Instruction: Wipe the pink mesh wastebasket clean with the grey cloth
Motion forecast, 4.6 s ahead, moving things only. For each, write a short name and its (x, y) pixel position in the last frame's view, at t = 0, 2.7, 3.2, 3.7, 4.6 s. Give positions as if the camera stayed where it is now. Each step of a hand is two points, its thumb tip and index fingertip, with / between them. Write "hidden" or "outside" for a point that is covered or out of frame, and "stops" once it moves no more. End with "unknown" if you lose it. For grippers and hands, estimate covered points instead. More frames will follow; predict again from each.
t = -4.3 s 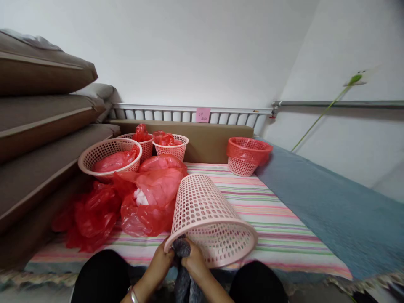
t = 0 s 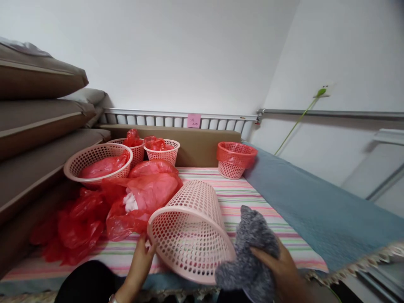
pink mesh wastebasket: (193, 231) (222, 234) (224, 240) (212, 234) (199, 243)
grey cloth: (249, 255) (250, 203) (190, 209) (255, 231) (200, 188)
left hand: (159, 239)/(153, 230) (189, 225)/(204, 203) (190, 220)/(194, 212) (174, 239)/(180, 218) (175, 197)/(189, 183)
right hand: (254, 244)/(254, 228) (261, 213)/(245, 194) (200, 213)/(186, 202) (257, 220)/(264, 206) (200, 188)/(191, 174)

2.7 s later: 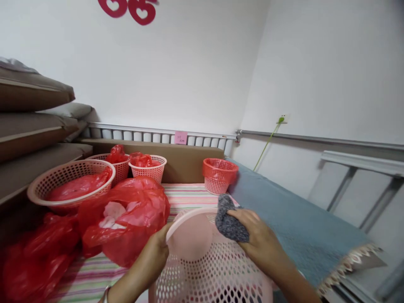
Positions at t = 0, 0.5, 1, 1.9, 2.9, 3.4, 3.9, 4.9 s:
pink mesh wastebasket: (205, 257) (207, 264) (196, 259) (181, 271) (177, 263) (167, 272) (159, 277) (166, 277)
grey cloth: (230, 221) (173, 231) (237, 250) (183, 207) (215, 244) (202, 234) (210, 282) (203, 236)
left hand: (171, 249)/(187, 223) (173, 243)/(178, 234) (155, 269)/(163, 242) (157, 218)/(173, 202) (149, 225)/(156, 209) (163, 211)/(169, 204) (149, 219)/(157, 206) (150, 216)/(151, 221)
right hand: (240, 230)/(226, 211) (183, 235)/(169, 224) (238, 238)/(244, 223) (184, 207)/(175, 193) (215, 226)/(217, 214) (202, 223)/(202, 209) (214, 256)/(220, 247) (203, 223)/(204, 209)

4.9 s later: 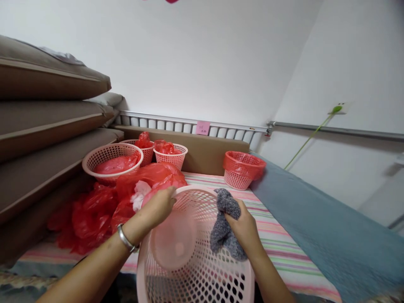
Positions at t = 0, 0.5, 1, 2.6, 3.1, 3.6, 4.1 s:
pink mesh wastebasket: (191, 248) (192, 253) (192, 256) (186, 264) (178, 262) (195, 248) (198, 255)
grey cloth: (225, 223) (239, 262) (234, 248) (229, 246) (233, 288) (232, 219) (240, 274)
left hand: (177, 196)/(177, 200) (178, 206)/(183, 203) (179, 201)/(181, 199) (188, 204)/(191, 202) (175, 202)/(180, 200) (178, 199)/(182, 195) (183, 202)/(189, 197)
right hand: (227, 211)/(228, 199) (244, 245)/(253, 240) (239, 235)/(240, 217) (233, 237)/(235, 220) (244, 267)/(247, 251) (233, 212)/(236, 199) (247, 260)/(256, 257)

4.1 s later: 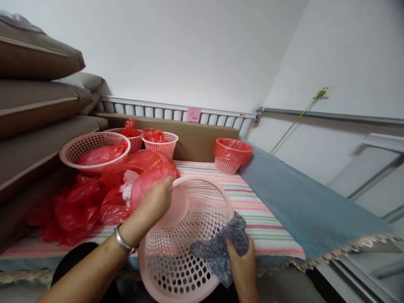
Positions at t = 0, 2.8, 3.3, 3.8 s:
pink mesh wastebasket: (184, 236) (175, 236) stops
grey cloth: (224, 247) (157, 242) (152, 241) (158, 229)
left hand: (169, 189)/(176, 184) (154, 192)/(163, 188) (157, 194)/(167, 190) (153, 196)/(163, 187)
right hand: (230, 235)/(238, 231) (162, 224)/(158, 215) (153, 242)/(147, 234) (153, 224)/(149, 218)

